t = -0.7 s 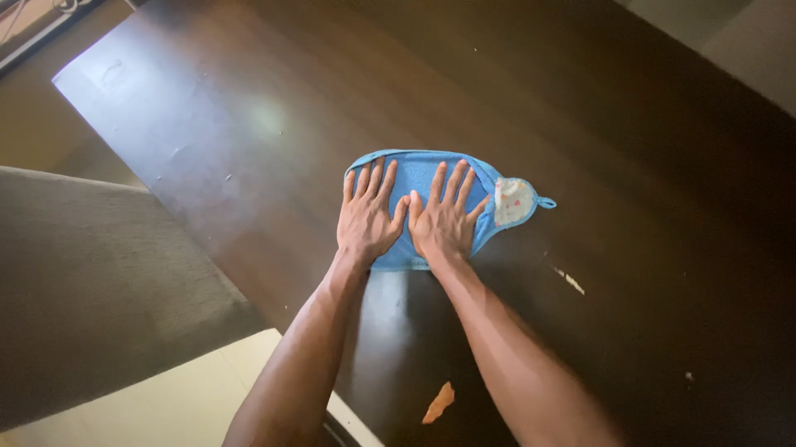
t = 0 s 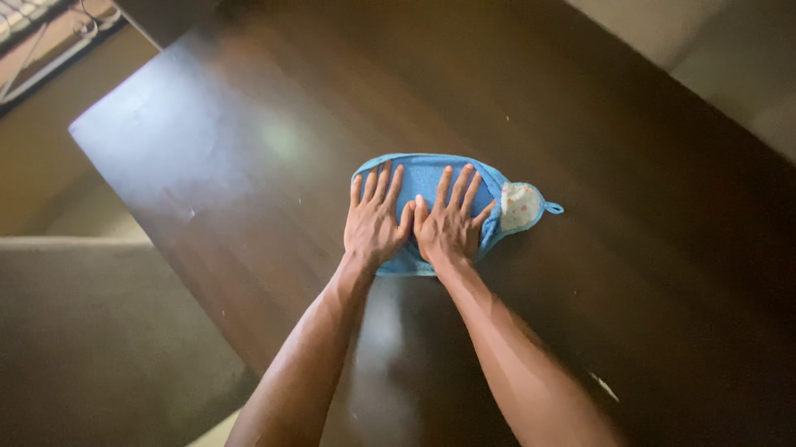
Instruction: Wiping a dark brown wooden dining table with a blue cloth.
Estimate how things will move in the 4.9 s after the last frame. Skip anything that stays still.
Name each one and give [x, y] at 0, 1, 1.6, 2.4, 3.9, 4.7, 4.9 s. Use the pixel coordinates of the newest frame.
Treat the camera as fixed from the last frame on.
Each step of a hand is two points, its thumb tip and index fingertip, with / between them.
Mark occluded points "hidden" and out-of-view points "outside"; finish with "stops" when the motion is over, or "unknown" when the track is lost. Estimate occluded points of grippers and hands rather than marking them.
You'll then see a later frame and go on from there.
blue cloth with hanging loop: [438, 214] [477, 222] [528, 287] outside [744, 335] [609, 357] [618, 379]
left hand: [411, 201]/[394, 164] [458, 213]/[440, 173] [509, 274]/[489, 233] [751, 438]/[751, 379] [727, 317]/[738, 267] [592, 350]/[586, 299] [604, 367]/[598, 313]
right hand: [419, 197]/[452, 165] [465, 207]/[498, 174] [517, 268]/[551, 235] [752, 434]/outside [731, 312]/outside [592, 352]/[630, 327] [604, 371]/[645, 347]

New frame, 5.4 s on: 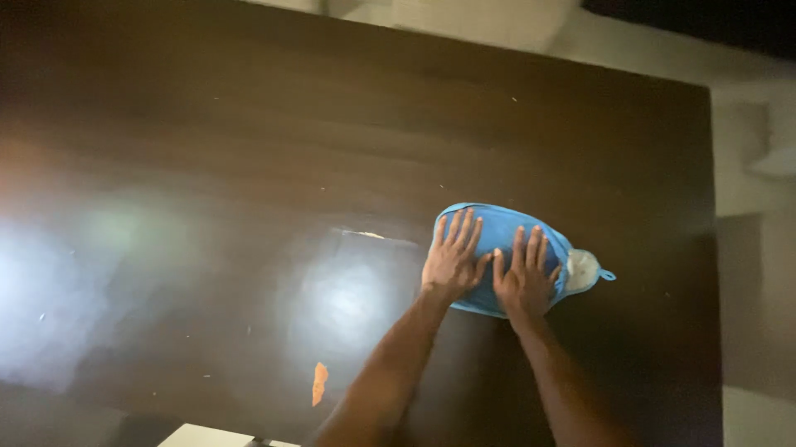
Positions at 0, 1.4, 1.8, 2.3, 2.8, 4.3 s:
blue cloth with hanging loop: [507, 260] [492, 223] [419, 217] [392, 248] [448, 273] [501, 251]
left hand: [489, 254]/[476, 217] [472, 208]/[471, 179] [398, 206]/[388, 177] [374, 235]/[354, 208] [437, 261]/[415, 231] [497, 239]/[493, 203]
right hand: [497, 253]/[522, 228] [484, 208]/[519, 198] [410, 204]/[437, 181] [386, 243]/[404, 213] [442, 265]/[466, 238] [500, 241]/[536, 233]

